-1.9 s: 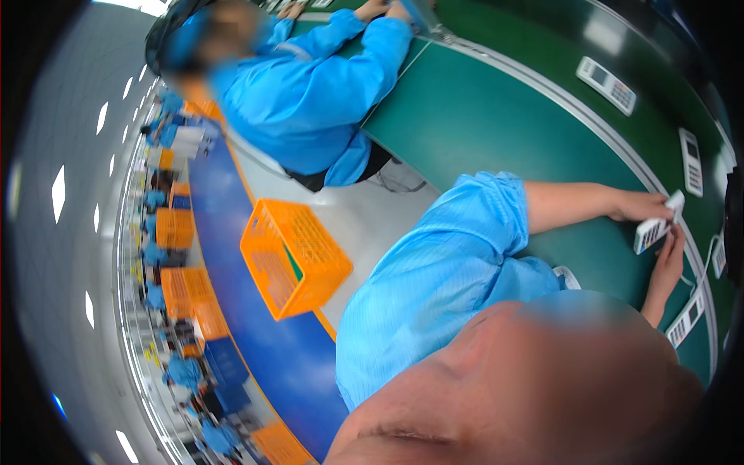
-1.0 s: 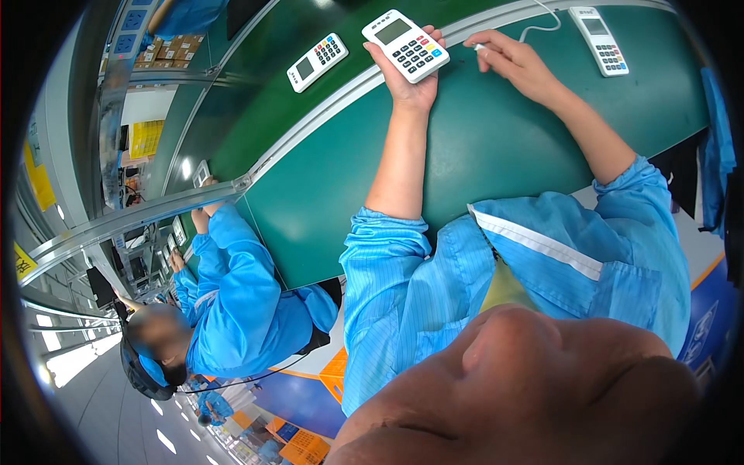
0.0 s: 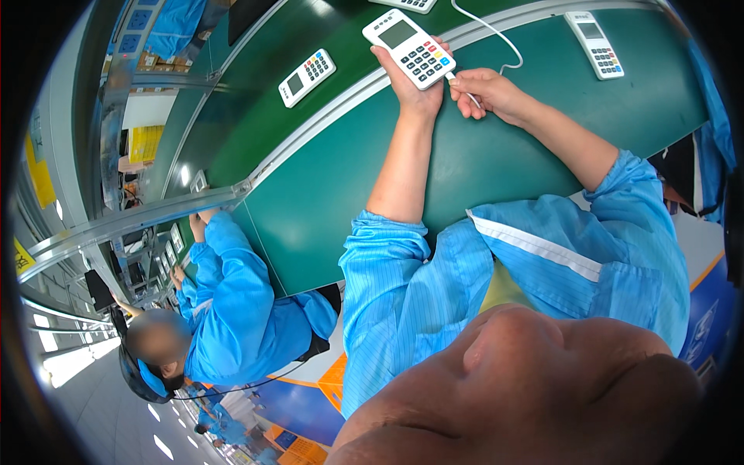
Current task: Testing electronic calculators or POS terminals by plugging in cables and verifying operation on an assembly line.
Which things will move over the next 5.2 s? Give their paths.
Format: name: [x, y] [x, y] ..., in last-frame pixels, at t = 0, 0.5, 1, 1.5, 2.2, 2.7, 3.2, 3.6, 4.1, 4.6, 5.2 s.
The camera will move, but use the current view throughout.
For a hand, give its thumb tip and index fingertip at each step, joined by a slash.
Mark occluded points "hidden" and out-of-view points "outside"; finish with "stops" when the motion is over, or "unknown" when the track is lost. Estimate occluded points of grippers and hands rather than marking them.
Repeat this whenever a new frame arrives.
white POS terminal: [409, 49] [453, 31] outside outside [462, 21] [462, 22] [455, 24] [456, 23] [456, 22] outside outside
white USB cable: [511, 65] [525, 49] [541, 28] [546, 34] [541, 40] [542, 41] [542, 42] [541, 43] [540, 44] hidden hidden
left hand: [365, 53]/[417, 31] [384, 51]/[434, 31] [486, 70]/[480, 56] [450, 45]/[454, 36] [477, 57]/[455, 37] [480, 60]/[456, 39] unknown
right hand: [453, 81]/[457, 99] [468, 62]/[466, 78] [492, 31]/[485, 44] [492, 40]/[486, 55] [485, 57]/[482, 75] unknown

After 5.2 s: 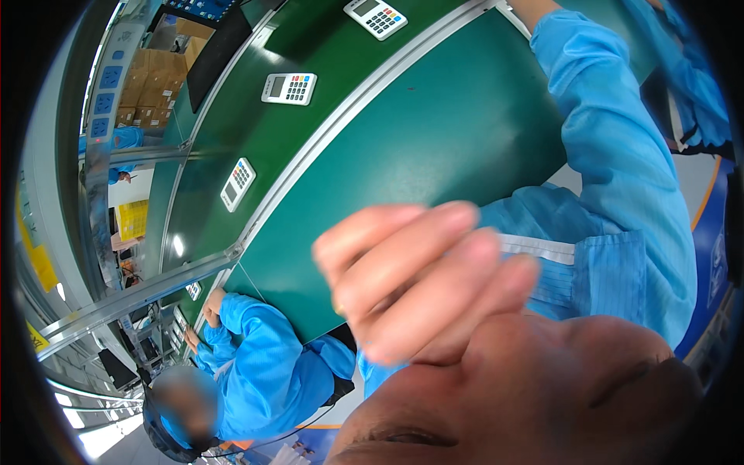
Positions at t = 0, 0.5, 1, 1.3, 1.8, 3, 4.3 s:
white POS terminal: [375, 16] [375, 16] [369, 18] [369, 19] [366, 51] [331, 82] [336, 77]
white USB cable: hidden outside [392, 7] [392, 7] [392, 7] [403, 33] [412, 40]
left hand: [482, 295]/[479, 271] [316, 87]/[303, 73] [355, 23]/[337, 34] [349, 19]/[354, 31] [328, 68]/[347, 50] [301, 99]/[316, 65] [308, 98]/[332, 62]
right hand: outside outside [390, 20]/[384, 12] [391, 29]/[378, 22] [385, 51]/[370, 42] [382, 90]/[381, 91] [378, 93]/[388, 108]

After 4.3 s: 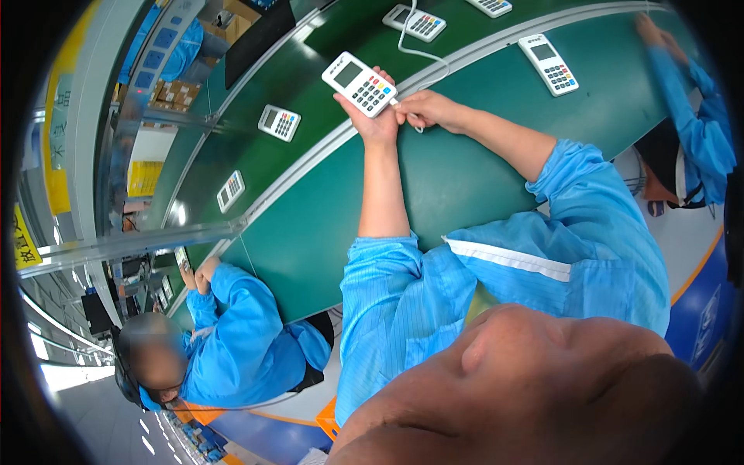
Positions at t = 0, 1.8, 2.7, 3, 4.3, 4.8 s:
white POS terminal: [359, 84] [455, 0] [456, 3] [456, 5] [418, 23] [415, 29]
white USB cable: [439, 60] [473, 23] [476, 29] [477, 29] outside outside
right hand: [396, 106]/[404, 122] [462, 33]/[459, 47] [463, 34]/[460, 48] [462, 34]/[460, 48] [425, 47]/[429, 46] [413, 40]/[416, 52]

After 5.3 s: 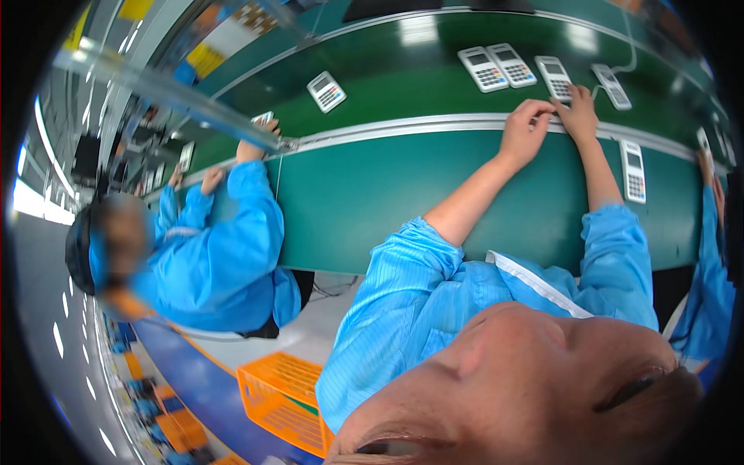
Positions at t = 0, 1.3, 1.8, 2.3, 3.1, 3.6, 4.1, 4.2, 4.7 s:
white POS terminal: [556, 79] [528, 98] [535, 102] [533, 103] [524, 99] [519, 100] [515, 102] stops
white USB cable: [616, 70] [578, 99] [587, 143] [579, 153] [569, 151] stops
left hand: [547, 117]/[552, 111] [493, 97]/[506, 98] [452, 91]/[491, 87] [456, 93]/[495, 89] [461, 95]/[495, 90] [463, 94]/[502, 93] unknown
right hand: [554, 99]/[570, 83] [528, 131]/[525, 113] [525, 134]/[517, 135] [517, 136]/[511, 155] [514, 134]/[513, 154] [512, 135]/[502, 148] [511, 137]/[502, 149] [511, 137]/[502, 149] [513, 136]/[508, 155]

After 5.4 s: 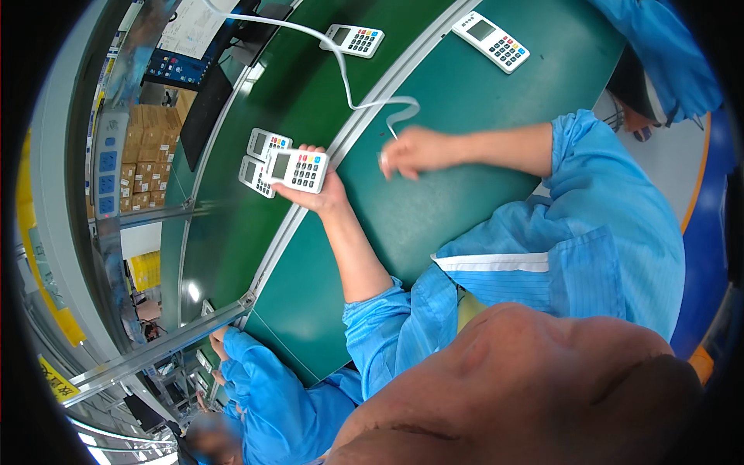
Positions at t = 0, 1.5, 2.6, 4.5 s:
white POS terminal: [295, 170] [430, 159] stops
white POS terminal: [352, 41] [303, 131] [307, 128] [352, 35]
white USB cable: [389, 101] [371, 60] [383, 71] [418, 19]
left hand: [271, 185]/[290, 143] [275, 152]/[301, 114] [282, 149]/[308, 104] unknown
right hand: [382, 160]/[393, 172] [344, 124]/[333, 121] [348, 128]/[362, 139] [381, 41]/[377, 53]

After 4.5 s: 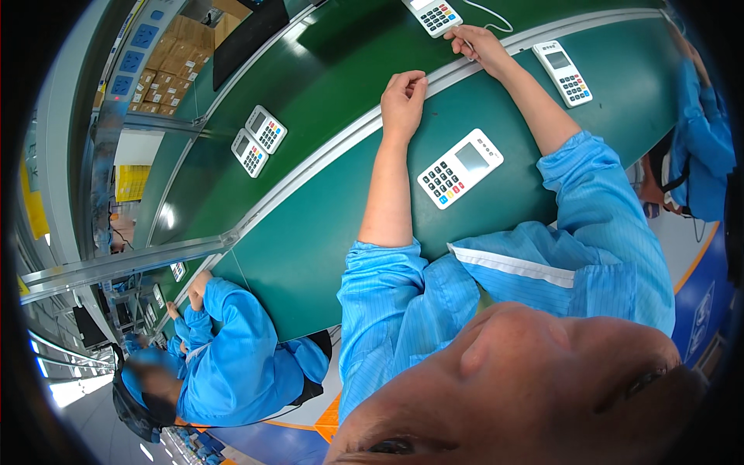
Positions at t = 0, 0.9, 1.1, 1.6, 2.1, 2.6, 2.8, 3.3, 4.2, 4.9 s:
white POS terminal: [431, 12] [388, 44] [386, 49] [346, 84] [427, 114] [461, 134] stops
white POS terminal: [563, 73] [563, 73] [563, 73] [563, 73] [559, 72] [474, 63] [430, 63] [387, 68] [370, 75] [376, 69]
white USB cable: [502, 24] [487, 38] [486, 36] [476, 61] [598, 20] [466, 8] [442, 10] [470, 31] [458, 48] [445, 49]
right hand: [456, 30]/[447, 39] [432, 59]/[429, 72] [431, 64]/[428, 78] [432, 102]/[435, 119] [545, 57]/[557, 40] [452, 59]/[453, 38] [411, 55]/[409, 37] [422, 54]/[413, 50] [407, 83]/[408, 93] [405, 94]/[417, 108]

